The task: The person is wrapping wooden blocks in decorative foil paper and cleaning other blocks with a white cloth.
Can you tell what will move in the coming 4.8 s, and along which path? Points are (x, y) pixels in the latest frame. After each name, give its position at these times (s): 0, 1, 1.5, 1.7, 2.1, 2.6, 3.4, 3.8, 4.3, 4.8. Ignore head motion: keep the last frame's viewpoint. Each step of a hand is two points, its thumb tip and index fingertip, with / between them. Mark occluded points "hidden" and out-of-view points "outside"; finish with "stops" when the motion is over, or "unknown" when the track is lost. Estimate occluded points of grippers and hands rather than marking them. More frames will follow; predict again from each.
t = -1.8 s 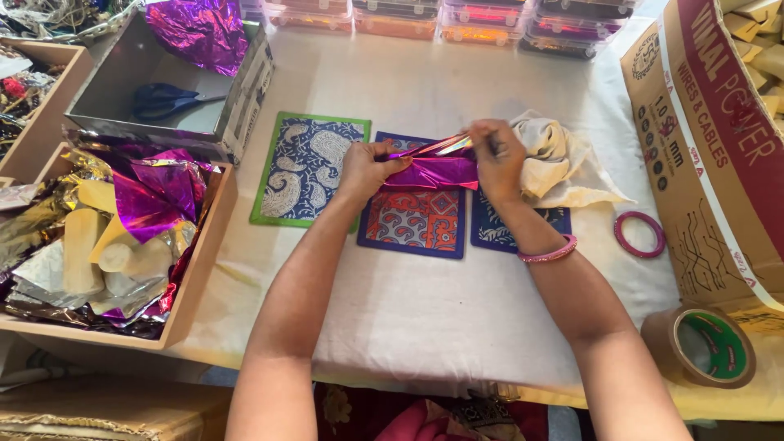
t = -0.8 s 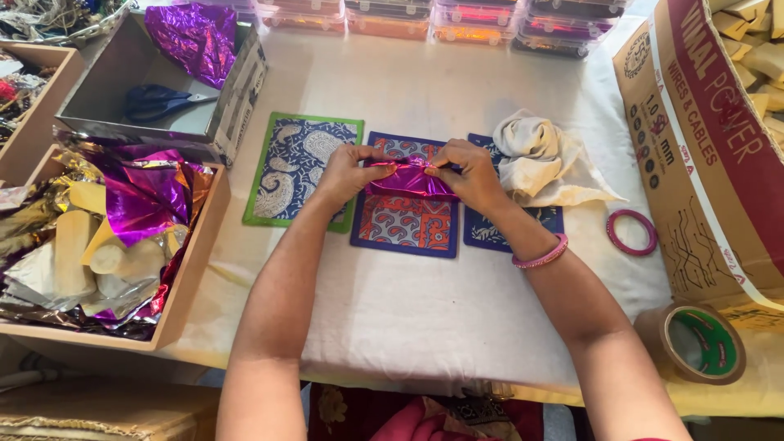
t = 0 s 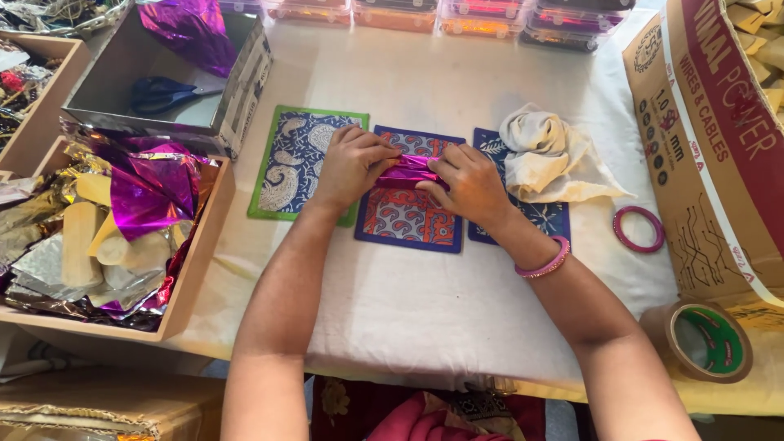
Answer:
magenta foil-wrapped block: (410, 170) (419, 170) (411, 155) (407, 160) (407, 155) (406, 153) (421, 152) (468, 132) (480, 130) (477, 128)
clear plastic hinged box: hidden hidden hidden hidden outside outside outside (383, 162) (400, 143) (401, 137)
blue leaf-patterned mat: (514, 198) (514, 198) (514, 198) (514, 198) (514, 198) (514, 198) (514, 198) (552, 202) (542, 199) (542, 199)
left hand: (395, 163)/(396, 154) (406, 184)/(395, 171) outside outside outside outside outside (341, 197)/(354, 159) (379, 211)/(367, 131) (385, 179)/(359, 125)
right hand: (419, 186)/(434, 167) (426, 182)/(408, 157) (425, 170)/(405, 155) (420, 169)/(407, 160) (419, 162)/(412, 155) (420, 159)/(413, 154) (433, 162)/(423, 153) (478, 150)/(467, 126) (486, 140)/(481, 124) (460, 151)/(477, 124)

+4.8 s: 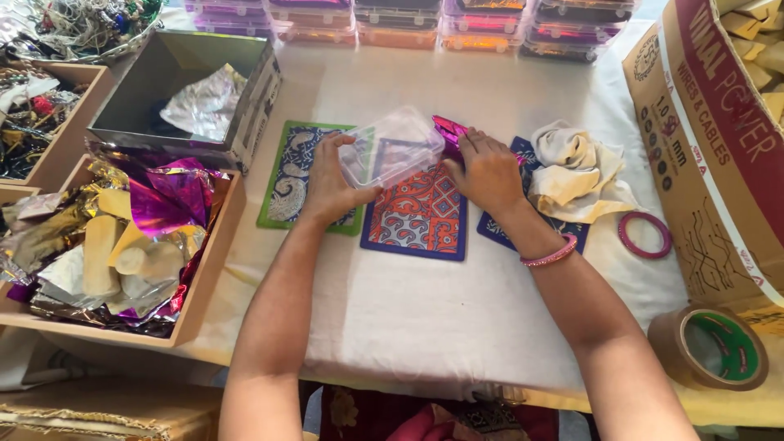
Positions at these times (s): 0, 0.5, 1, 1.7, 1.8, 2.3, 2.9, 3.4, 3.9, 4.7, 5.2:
magenta foil-wrapped block: (463, 140) (458, 140) (455, 142) (455, 140) (454, 141) (455, 141) (459, 145) (452, 144) (460, 153) (384, 176) (395, 173)
clear plastic hinged box: (391, 149) (393, 153) (404, 150) (407, 154) (405, 155) (398, 160) (389, 157) (391, 166) (384, 160) (391, 167) (391, 167)
left hand: (376, 190)/(349, 140) (371, 205)/(346, 146) (395, 189)/(390, 166) (395, 217)/(365, 146) (391, 210)/(363, 143) (369, 215)/(353, 134) (370, 200)/(326, 123) (341, 154)/(327, 162) (351, 165)/(338, 139) (367, 168)/(357, 161) (373, 181)/(369, 159)
right hand: (447, 162)/(462, 136) (435, 173)/(463, 139) (438, 168)/(462, 144) (441, 165)/(463, 145) (441, 167)/(464, 148) (441, 176)/(461, 147) (466, 164)/(464, 143) (467, 160)/(465, 141) (478, 160)/(476, 140) (397, 172)/(385, 158) (393, 162)/(389, 160)

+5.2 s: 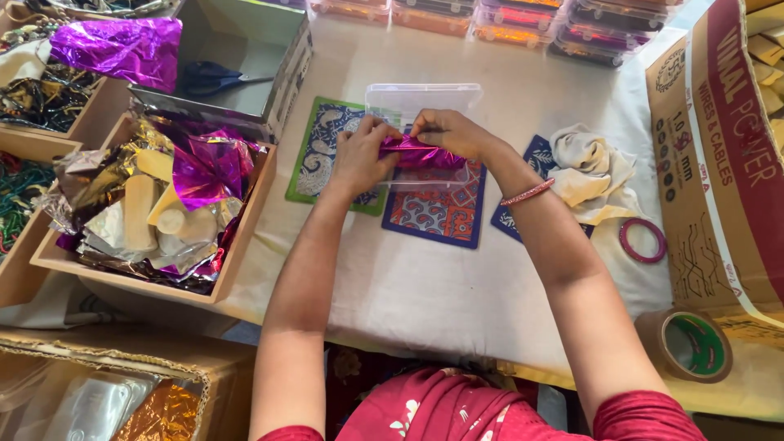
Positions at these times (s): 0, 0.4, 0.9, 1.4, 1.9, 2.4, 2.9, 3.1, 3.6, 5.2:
magenta foil-wrapped block: (421, 153) (411, 153) (406, 150) (406, 143) (412, 140) stops
purple and silver foil sheet: (118, 50) (118, 50) (118, 50) (118, 50) (118, 50) (118, 50) (118, 50) (118, 50) (245, 100) hidden
left hand: (398, 158)/(397, 136) (395, 158)/(395, 136) (400, 162)/(390, 136) (399, 159)/(390, 132) (389, 153)/(386, 132) (393, 153)/(382, 144) (365, 134)/(353, 140) (309, 75)/(269, 52) (238, 101)/(222, 98) unknown
right hand: (419, 142)/(415, 139) (418, 172)/(411, 138) (414, 170)/(410, 137) (418, 165)/(424, 134) (439, 155)/(438, 130) (428, 155)/(436, 131) (419, 157)/(447, 130) (414, 175)/(434, 162) (407, 195)/(417, 182) (406, 191)/(418, 180)

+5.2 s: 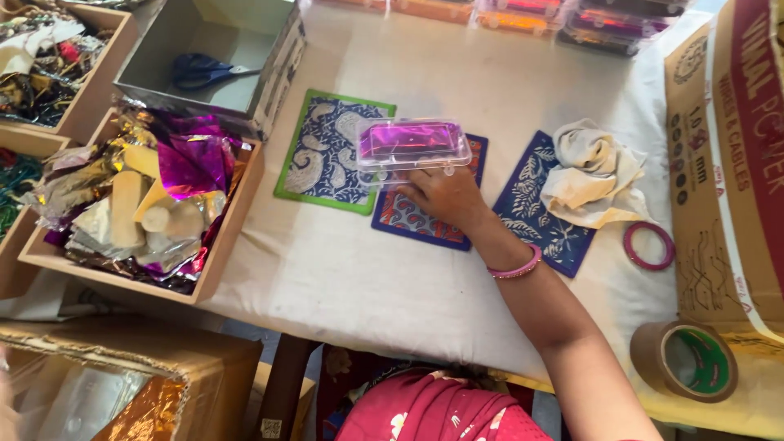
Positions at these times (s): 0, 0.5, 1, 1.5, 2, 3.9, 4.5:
magenta foil-wrapped block: (410, 138) (410, 138) (410, 138) (410, 138) (435, 133) hidden hidden
clear plastic hinged box: (413, 149) (411, 150) (408, 151) (405, 151) (431, 144) hidden outside
right hand: (398, 189)/(410, 178) (396, 204)/(397, 179) (406, 193)/(403, 170) (403, 188)/(400, 158) (425, 171)/(425, 149) outside outside

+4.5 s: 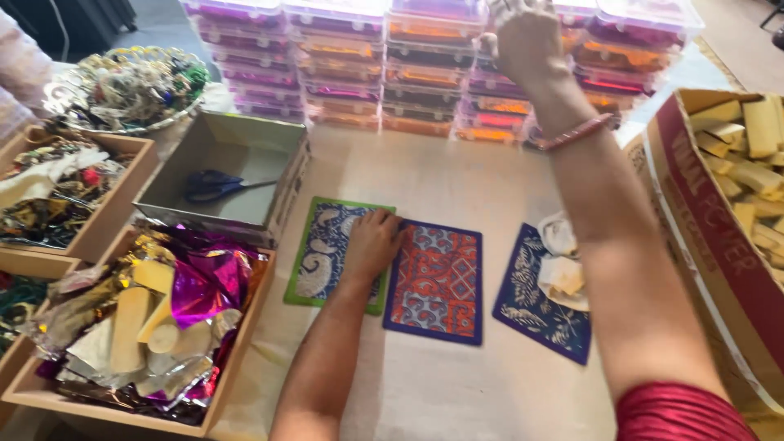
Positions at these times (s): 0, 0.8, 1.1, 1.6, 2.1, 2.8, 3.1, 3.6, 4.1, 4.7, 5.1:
magenta foil-wrapped block: hidden hidden (427, 34) (462, 165) stops
clear plastic hinged box: (527, 10) (450, 39) (427, 48) (462, 172) stops
white cloth: (561, 260) (561, 260) (561, 260) (561, 260) (561, 260) (561, 260) (561, 260) (561, 260) (547, 251) (449, 227) (460, 245)
pale wooden block: hidden hidden hidden hidden hidden outside outside (474, 219) (432, 228) (432, 251) (430, 226)
pale wooden block: hidden hidden hidden hidden hidden outside outside (472, 228) (454, 266) stops
left hand: (406, 231)/(398, 222) (408, 232)/(402, 220) (407, 230)/(401, 218) (410, 226)/(405, 215) (393, 249)/(388, 241) (383, 238)/(377, 235) (391, 240)/(385, 235) (470, 233)/(477, 222) (426, 223)/(429, 201) (403, 223)/(443, 216) (440, 236)/(431, 212)

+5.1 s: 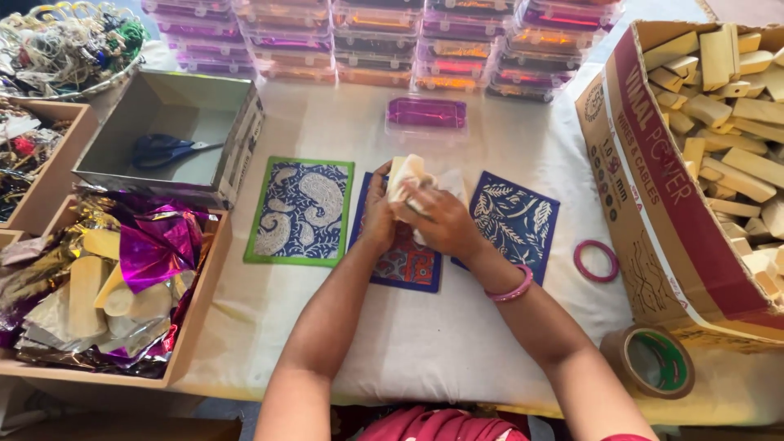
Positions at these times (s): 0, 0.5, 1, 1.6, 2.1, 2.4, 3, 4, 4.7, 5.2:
white cloth: (423, 190) (436, 167) (421, 175) (418, 182) (438, 173) (431, 169) (421, 168) (405, 187) (410, 202) (403, 182)
pale wooden block: (397, 175) (410, 192) (398, 203) (403, 197) (408, 193) (408, 189) (407, 193) (390, 174) (387, 171) (394, 178)
left hand: (407, 185)/(398, 161) (406, 179)/(414, 164) (399, 183)/(409, 170) (397, 179)/(408, 170) (410, 185)/(413, 166) (401, 176)/(416, 166) (400, 175)/(412, 162) (393, 180)/(396, 163) (396, 179)/(391, 159) (384, 171)/(406, 164)
right hand: (418, 211)/(405, 194) (437, 191)/(431, 165) (423, 207)/(414, 194) (421, 208)/(416, 202) (436, 196)/(427, 174) (437, 196)/(425, 175) (432, 192)/(422, 164) (408, 226)/(397, 206) (413, 219)/(402, 209) (406, 209)/(411, 171)

